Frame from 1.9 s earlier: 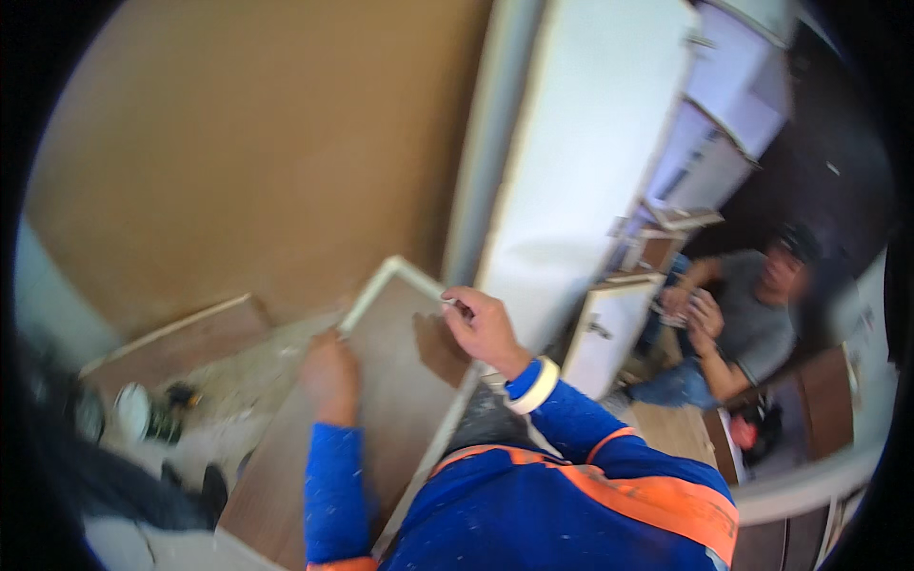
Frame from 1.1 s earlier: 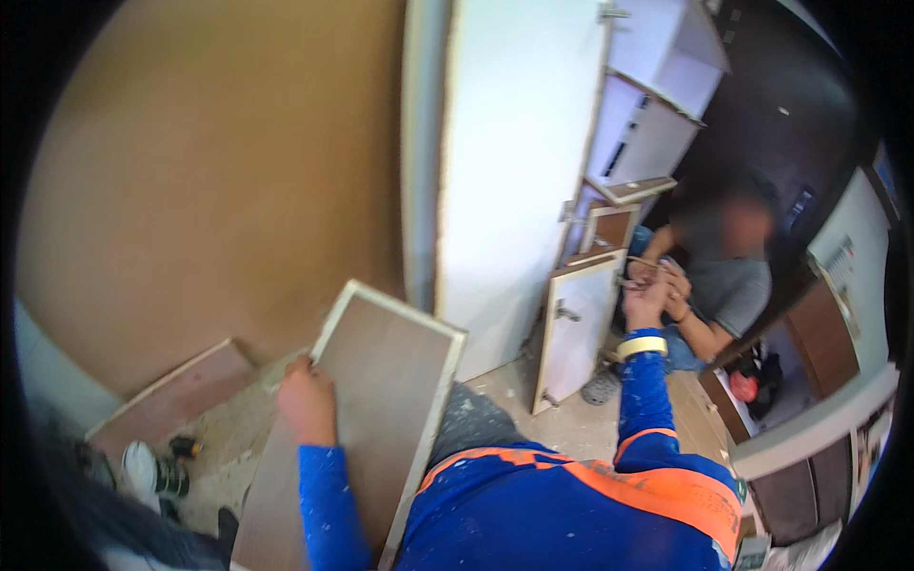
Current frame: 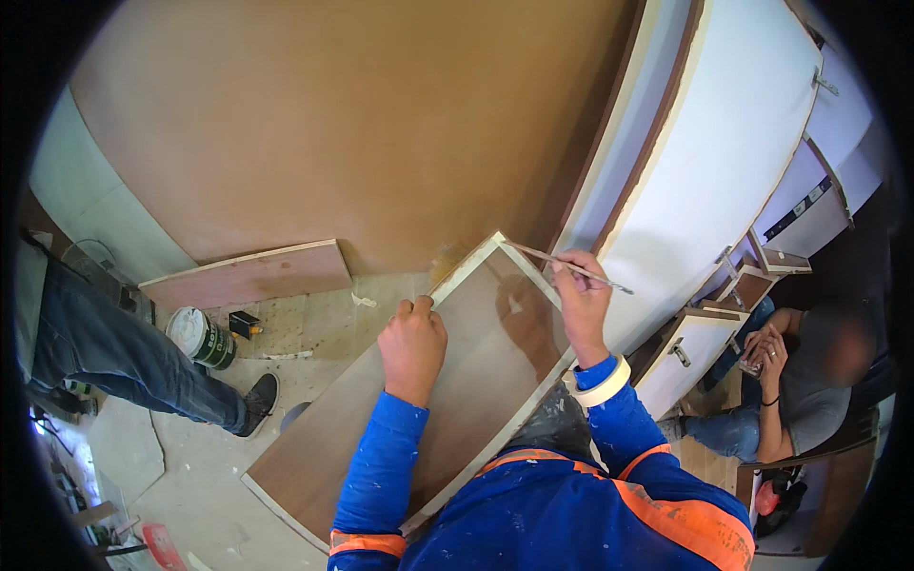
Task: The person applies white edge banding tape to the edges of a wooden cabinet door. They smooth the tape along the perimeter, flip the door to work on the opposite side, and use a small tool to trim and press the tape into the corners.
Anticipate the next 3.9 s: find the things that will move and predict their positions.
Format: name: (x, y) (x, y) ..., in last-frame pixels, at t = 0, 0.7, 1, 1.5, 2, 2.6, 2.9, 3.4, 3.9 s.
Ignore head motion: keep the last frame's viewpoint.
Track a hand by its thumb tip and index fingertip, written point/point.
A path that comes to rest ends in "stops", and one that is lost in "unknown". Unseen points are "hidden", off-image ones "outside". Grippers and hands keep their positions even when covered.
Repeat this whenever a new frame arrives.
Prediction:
thin paintbrush: (567, 264) (541, 271) (536, 274) (534, 273) (534, 273) (522, 279) (528, 268) (521, 279) (540, 263)
right hand: (556, 266)/(559, 258) (530, 267)/(532, 261) (524, 268)/(526, 262) (521, 269)/(522, 263) (520, 267)/(521, 262) (513, 273)/(513, 267) (516, 267)/(518, 261) (508, 276)/(510, 270) (525, 257)/(525, 252)

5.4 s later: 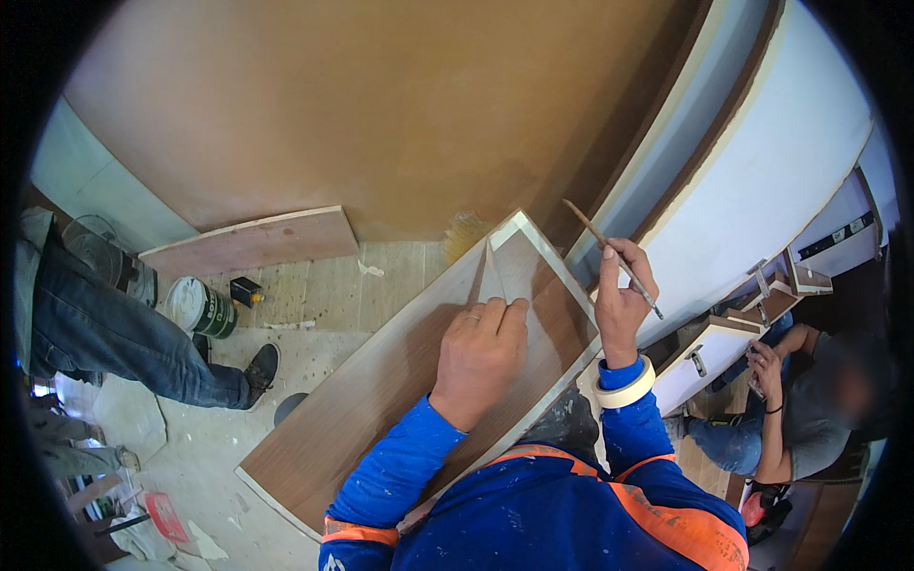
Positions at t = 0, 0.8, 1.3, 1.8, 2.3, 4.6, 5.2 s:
wooden cabinet door: (426, 381) (431, 379) (434, 377) (434, 381) (429, 384) (418, 398) (417, 385)
thin paintbrush: (613, 254) (619, 255) (605, 252) (613, 256) (745, 283) hidden hidden
strip of white tape: (500, 237) (524, 249) (528, 251) (525, 254) (508, 258) (488, 251) (497, 249)
left hand: (512, 325)/(523, 307) (546, 333)/(559, 310) (549, 339)/(559, 317) (540, 352)/(549, 331) (503, 358)/(513, 341) (472, 348)/(473, 341) (473, 326)/(461, 303)
right hand: (609, 251)/(609, 244) (616, 252)/(616, 245) (600, 247)/(600, 241) (609, 252)/(610, 244) (756, 304)/(751, 292) (516, 221)/(506, 214) (539, 234)/(530, 226)

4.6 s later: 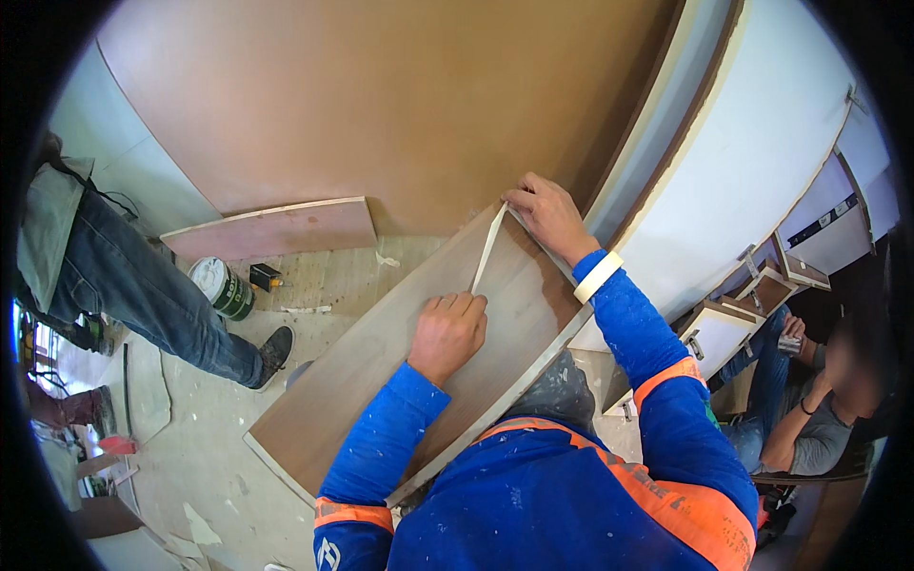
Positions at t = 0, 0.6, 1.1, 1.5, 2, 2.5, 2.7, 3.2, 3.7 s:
strip of white tape: (494, 230) (501, 229) (530, 249) (568, 270) (637, 291) (626, 302) (609, 293) (564, 272) (496, 285)
left hand: (477, 313)/(479, 306) (478, 293)/(469, 273) (472, 290)/(464, 272) (492, 294)/(465, 284) (483, 287)/(462, 287) (484, 287)/(464, 287) (487, 291)/(470, 287) (512, 318)/(504, 296) (513, 306)/(501, 253)
right hand: (519, 205)/(510, 199) (539, 217)/(531, 209) (593, 256)/(580, 248) (642, 270)/(630, 263) (695, 292)/(690, 287) (665, 297)/(660, 293) (641, 284)/(637, 279) (582, 249)/(578, 243) (548, 264)/(541, 256)

